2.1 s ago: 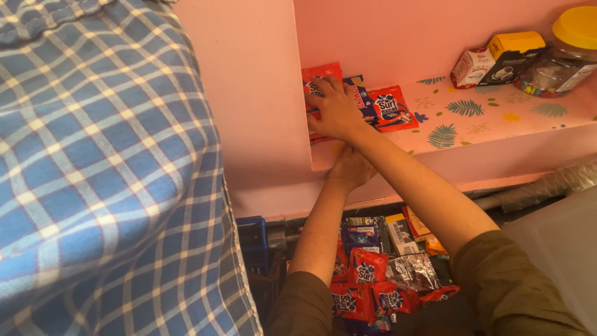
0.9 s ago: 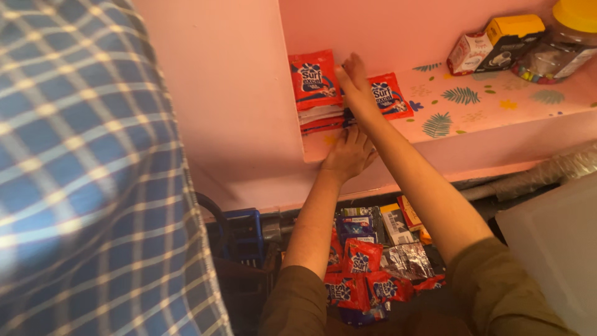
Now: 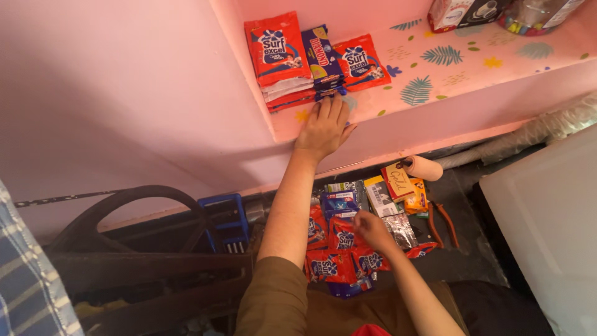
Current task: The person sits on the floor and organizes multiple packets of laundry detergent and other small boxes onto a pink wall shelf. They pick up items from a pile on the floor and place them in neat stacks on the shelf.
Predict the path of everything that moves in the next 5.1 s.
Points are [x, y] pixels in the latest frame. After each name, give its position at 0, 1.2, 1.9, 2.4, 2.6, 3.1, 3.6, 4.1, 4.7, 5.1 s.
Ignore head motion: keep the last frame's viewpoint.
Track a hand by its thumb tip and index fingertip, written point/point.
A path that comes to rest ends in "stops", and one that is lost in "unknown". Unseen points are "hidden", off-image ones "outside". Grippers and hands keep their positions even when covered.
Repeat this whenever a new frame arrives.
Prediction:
red Surf Excel packet: [345, 236] [437, 89] [428, 75] [356, 55] stops
red Surf Excel packet: [316, 229] [316, 229] [316, 229] [316, 229] [316, 229] [316, 229] [316, 229] [318, 223] [380, 181] [432, 68]
right hand: [356, 227]/[359, 225] [448, 52]/[453, 43] [449, 92]/[429, 63] [356, 86]/[343, 55] [348, 72]/[339, 50] [346, 64]/[337, 43] [371, 139]/[388, 120] [317, 213]/[321, 206] [407, 172]/[410, 165] [472, 39]/[483, 23]

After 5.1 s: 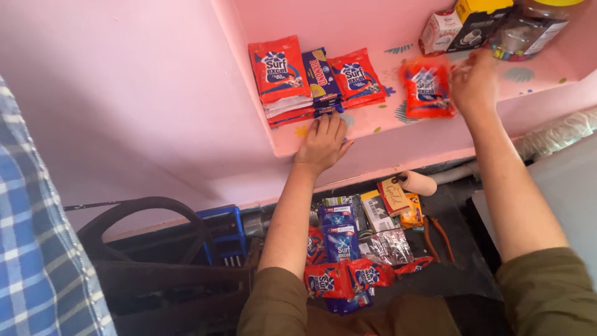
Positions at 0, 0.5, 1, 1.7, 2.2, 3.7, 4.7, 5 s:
red Surf Excel packet: [427, 90] [422, 91] [415, 85] [421, 105] [387, 48] [355, 71] stops
red Surf Excel packet: [315, 245] [315, 245] [315, 245] [315, 245] [315, 245] [315, 245] [425, 149] [433, 86]
right hand: [464, 63]/[474, 49] [416, 127]/[412, 93] [422, 102]/[407, 94] [423, 126]/[410, 91] [389, 71]/[378, 36] [338, 220]/[332, 215] [449, 143]/[455, 142] [451, 84]/[470, 57]

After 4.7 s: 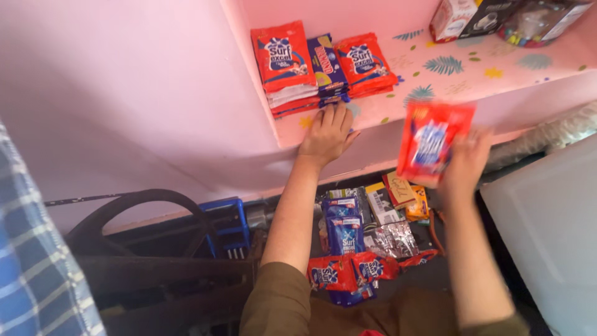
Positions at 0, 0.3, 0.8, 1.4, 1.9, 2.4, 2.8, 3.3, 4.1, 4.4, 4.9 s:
red Surf Excel packet: [432, 142] [443, 76] [448, 88] [385, 26] [285, 52] [281, 50] stops
blue Surf Excel Matic packet: [346, 236] [346, 236] [346, 236] [346, 236] [346, 236] [346, 236] [346, 236] [346, 236] [380, 203] [383, 206] [385, 207]
blue Surf Excel Matic packet: [340, 208] [340, 208] [340, 208] [340, 208] [340, 208] [340, 208] [340, 208] [340, 208] [375, 172] [374, 180] [377, 178]
left hand: [358, 132]/[345, 109] [358, 130]/[345, 107] [357, 130]/[344, 106] [359, 131]/[345, 107] [360, 129]/[348, 104] [354, 129]/[348, 103] [346, 128]/[346, 103] [356, 130]/[342, 107] stops
right hand: [458, 136]/[464, 136] [462, 74]/[484, 45] [435, 120]/[429, 84] [392, 39]/[377, 22] [275, 75]/[261, 48] [274, 61]/[267, 35] [291, 94]/[292, 71] [362, 224]/[364, 220] [397, 191]/[396, 188] [396, 205]/[403, 194] [364, 276]/[358, 265]

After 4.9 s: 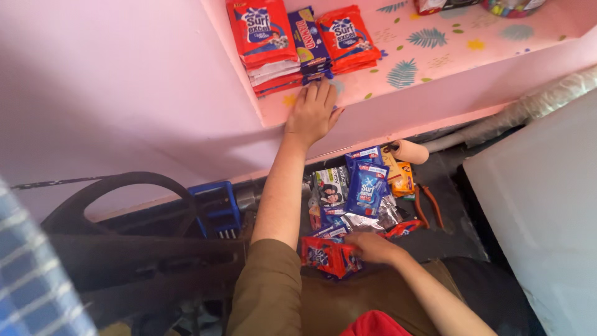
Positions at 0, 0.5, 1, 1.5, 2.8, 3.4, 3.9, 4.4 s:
strip of red Surf Excel packets: [332, 256] [384, 230] [353, 213] [360, 220] [363, 233] [333, 211] [356, 214] [363, 229]
left hand: [343, 108]/[331, 85] [320, 172]/[322, 163] [332, 198]/[333, 187] [343, 203]/[341, 190] [340, 218]/[355, 195] [322, 197]/[328, 176] [348, 199]/[343, 188] [331, 197]/[354, 191]
right hand: [354, 255]/[348, 245] [395, 219]/[395, 196] [377, 227]/[373, 215] [371, 226]/[367, 215] [365, 186]/[364, 173] [356, 231]/[351, 212] [393, 201]/[393, 189] [353, 262]/[350, 219]

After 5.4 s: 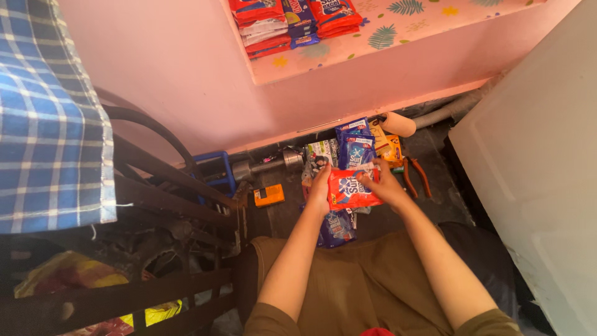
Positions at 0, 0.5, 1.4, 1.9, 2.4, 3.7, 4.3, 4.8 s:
strip of red Surf Excel packets: [354, 188] [360, 185] [346, 200] outside outside outside stops
left hand: [327, 163]/[337, 168] [334, 167]/[337, 169] [324, 160]/[320, 153] outside outside outside outside [292, 18]/outside
right hand: [360, 176]/[373, 160] [377, 165]/[365, 170] [363, 201]/[347, 165] outside outside [293, 4]/[288, 6] [305, 8]/[304, 9] outside

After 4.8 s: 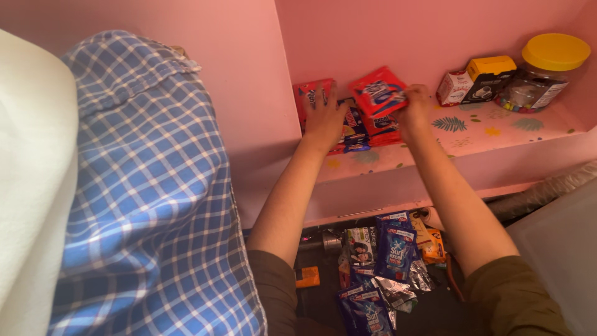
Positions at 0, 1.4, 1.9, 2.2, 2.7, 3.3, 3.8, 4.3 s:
red Surf Excel packet: [379, 92] [372, 113] [382, 116] [382, 116] [382, 116] [382, 116] hidden hidden
blue Surf Excel Matic packet: [396, 253] [396, 253] [396, 253] [396, 253] [391, 243] [387, 111] [374, 113] [378, 117]
left hand: [339, 124]/[344, 105] [341, 97]/[318, 76] [376, 158]/[369, 132] [383, 173]/[377, 148] [381, 169]/[374, 147] [379, 169]/[369, 151] [378, 168]/[370, 146] [377, 167]/[375, 149]
right hand: [405, 84]/[407, 80] [374, 116]/[378, 107] [411, 162]/[422, 145] [413, 238]/[416, 240] [396, 257]/[401, 256] [397, 111]/[393, 105] [359, 125]/[356, 110] [414, 144]/[416, 128]

